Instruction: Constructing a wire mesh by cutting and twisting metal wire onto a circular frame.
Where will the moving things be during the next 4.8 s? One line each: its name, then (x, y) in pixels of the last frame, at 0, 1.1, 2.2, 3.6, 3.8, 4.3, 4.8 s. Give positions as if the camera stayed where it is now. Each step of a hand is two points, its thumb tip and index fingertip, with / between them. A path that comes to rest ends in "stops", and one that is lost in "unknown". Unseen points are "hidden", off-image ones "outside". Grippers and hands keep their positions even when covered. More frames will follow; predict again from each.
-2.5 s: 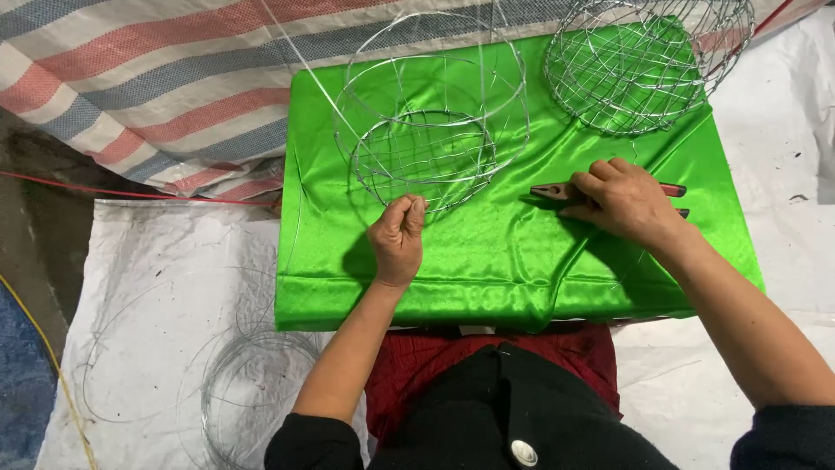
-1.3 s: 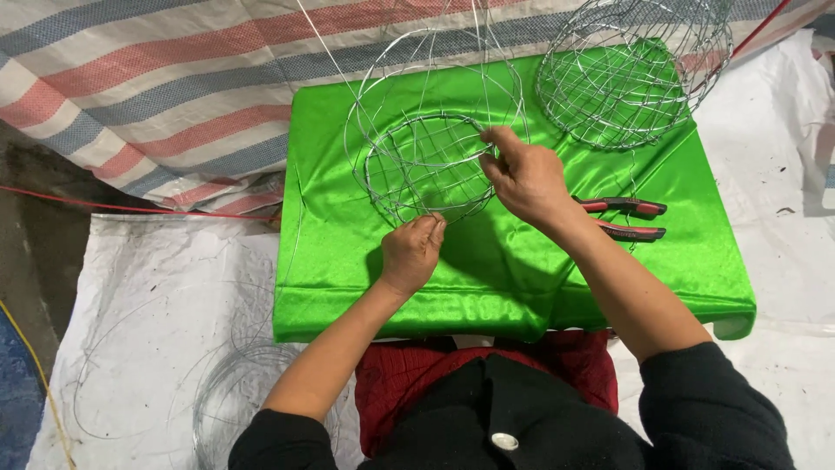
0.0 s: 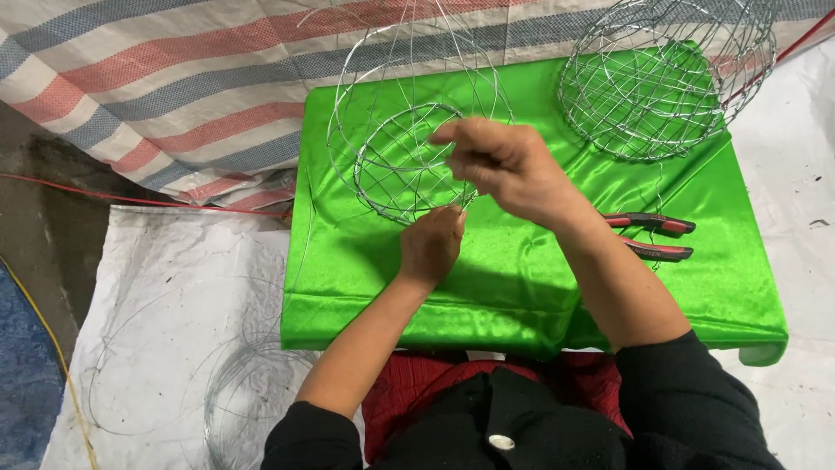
long thin wire strand: (441, 141) (544, 134) (549, 131) hidden (567, 149) (564, 209) (558, 252)
left hand: (460, 216)/(457, 210) (462, 217)/(461, 198) (466, 206)/(440, 168) (466, 210)/(454, 188) (468, 208)/(452, 179) (471, 220)/(451, 175) (470, 229)/(449, 171)
right hand: (454, 171)/(435, 144) (563, 75)/outside (590, 70)/outside unknown

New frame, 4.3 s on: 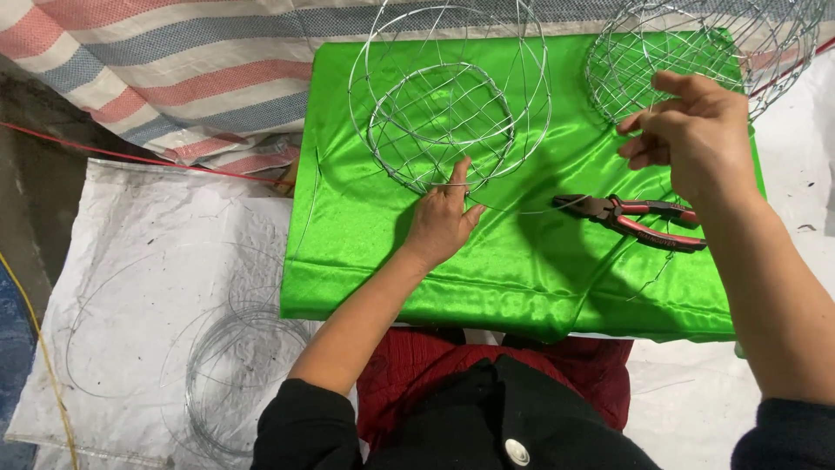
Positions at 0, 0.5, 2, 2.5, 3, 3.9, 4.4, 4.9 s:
unfinished wire basket frame: (445, 95) (447, 99) (452, 99) (447, 95) (461, 80) (449, 75) (455, 81) (455, 84)
long thin wire strand: (581, 198) (571, 243) (561, 252) (559, 246) (544, 207) (554, 219) (547, 216) (536, 220)
left hand: (479, 205)/(462, 156) (477, 215)/(462, 152) (476, 212)/(459, 141) (466, 210)/(452, 134) (486, 165)/(456, 101) (462, 175)/(463, 139) (472, 163)/(458, 120) (462, 138)/(463, 111)
right hand: (647, 115)/(656, 75) (572, 188)/(545, 162) (538, 212)/(524, 209) (525, 190)/(515, 189) (516, 141)/(520, 112) (484, 145)/(475, 141) (487, 154)/(474, 145) (499, 171)/(501, 143)

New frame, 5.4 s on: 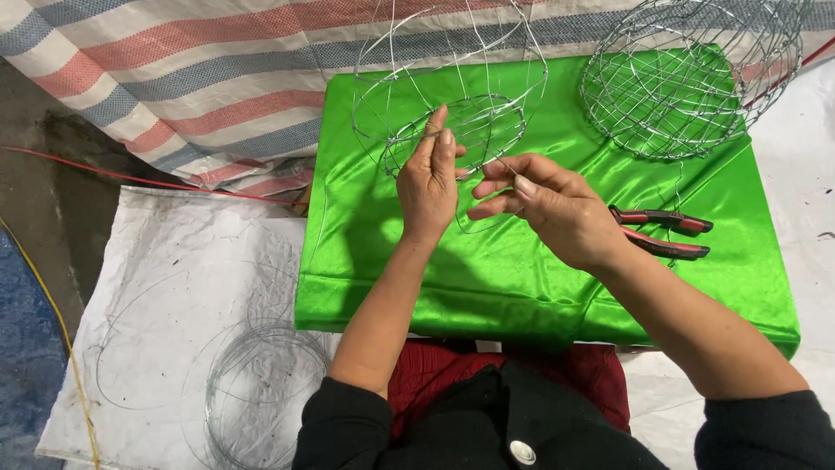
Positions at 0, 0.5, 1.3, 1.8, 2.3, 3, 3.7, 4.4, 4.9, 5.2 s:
unfinished wire basket frame: (451, 91) (448, 94) (454, 106) (452, 102) (449, 104) (450, 108) (446, 111) (442, 107) (451, 109) (453, 111)
long thin wire strand: (515, 183) (517, 170) (499, 155) (486, 161) (449, 114) (459, 79) (450, 50) (458, 28) (459, 15) (417, 15)
left hand: (446, 134)/(445, 109) (448, 141)/(433, 108) (474, 159)/(471, 119) (464, 169)/(478, 157) (471, 163)/(468, 140) (479, 184)/(452, 127) (487, 175)/(470, 135) (483, 164)/(493, 180) (505, 194)/(497, 185) (489, 184)/(503, 187)
right hand: (521, 178)/(489, 167) (522, 177)/(499, 158) (504, 148)/(508, 154) (442, 163)/(445, 143) (446, 112)/(444, 112) (443, 41)/(449, 49) (433, 14)/(433, 15) outside/(450, 7) outside/(465, 13) (435, 20)/(423, 33)

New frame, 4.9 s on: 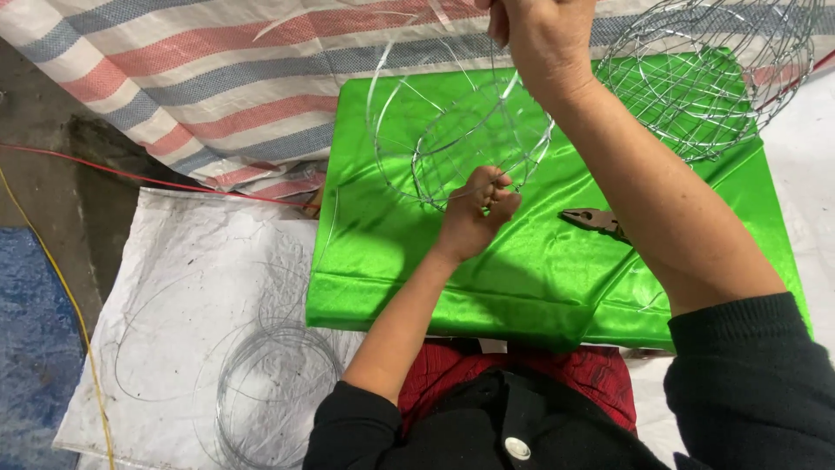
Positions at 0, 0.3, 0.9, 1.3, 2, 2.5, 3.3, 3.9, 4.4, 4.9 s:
unfinished wire basket frame: (466, 112) (468, 114) (487, 126) (495, 116) stops
long thin wire strand: (476, 20) (435, 21) (477, 111) (453, 115) (456, 149) (506, 171) (528, 131) (519, 119) (495, 140) (498, 174)
left hand: (519, 197)/(511, 188) (503, 188)/(517, 191) (522, 201)/(536, 202) (522, 197)/(520, 220) (519, 202)/(523, 225) (528, 199)/(538, 192) (524, 217)/(519, 190) (516, 223)/(508, 204) (507, 187)/(521, 192) (504, 185)/(520, 201)
right hand: outside/(483, 18) (452, 25)/(440, 38) (481, 110)/(475, 112) (468, 124)/(469, 129) (474, 147)/(465, 146) (515, 180)/(507, 172) (543, 134)/(531, 164) (530, 145)/(519, 169) (522, 155)/(518, 177) (528, 173)/(515, 196)

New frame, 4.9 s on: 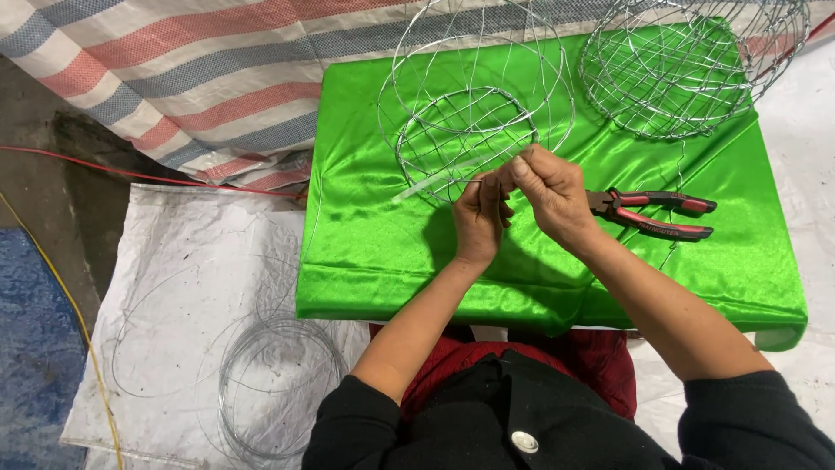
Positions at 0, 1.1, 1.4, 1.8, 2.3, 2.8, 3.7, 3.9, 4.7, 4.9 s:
long thin wire strand: (483, 161) (516, 267) (514, 271) (519, 271) (530, 266) (544, 253) (554, 238) (554, 220) (543, 199) (543, 196)
left hand: (490, 172)/(507, 188) (473, 175)/(490, 192) (472, 175)/(485, 189) (480, 177)/(487, 190) (459, 146)/(468, 165) (443, 131)/(453, 149) (456, 141)/(466, 158) (466, 147)/(473, 163) (457, 148)/(469, 163) (461, 152)/(472, 167)
right hand: (513, 159)/(500, 183) (494, 236)/(488, 219) (491, 240)/(482, 221) (498, 242)/(484, 222) (497, 320)/(494, 292) (526, 296)/(506, 270) (585, 242)/(561, 245) (560, 187)/(556, 237) (542, 192)/(529, 200) (530, 193)/(521, 215)

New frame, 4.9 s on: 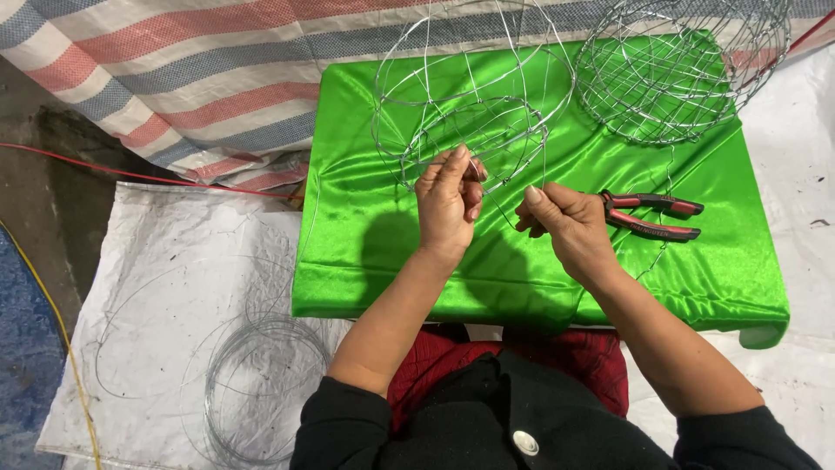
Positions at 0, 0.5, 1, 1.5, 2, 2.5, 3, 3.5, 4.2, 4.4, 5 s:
unfinished wire basket frame: (474, 102) (474, 104) (473, 107) (473, 106) (475, 108) (479, 116) (481, 118) (478, 113) (477, 116) (484, 122) (486, 119)
long thin wire strand: (539, 193) (530, 196) (524, 207) (521, 208) (511, 201) (517, 187) (527, 177) (534, 169) (501, 134) (491, 135) (472, 97)
left hand: (459, 149)/(469, 164) (460, 152)/(471, 167) (463, 157)/(472, 171) (459, 161)/(470, 174) (461, 162)/(472, 176) (468, 170)/(478, 188) (471, 175)/(480, 194) (465, 173)/(478, 190) (474, 170)/(488, 198) (480, 174)/(492, 204) (487, 177)/(494, 204)
right hand: (527, 190)/(517, 212) (519, 197)/(520, 227) (510, 212)/(510, 239) (505, 220)/(505, 246) (502, 223)/(506, 249) (512, 197)/(517, 225) (521, 189)/(525, 213) (531, 197)/(545, 182) (501, 155)/(506, 156) (491, 147)/(497, 156) (471, 98)/(479, 110)

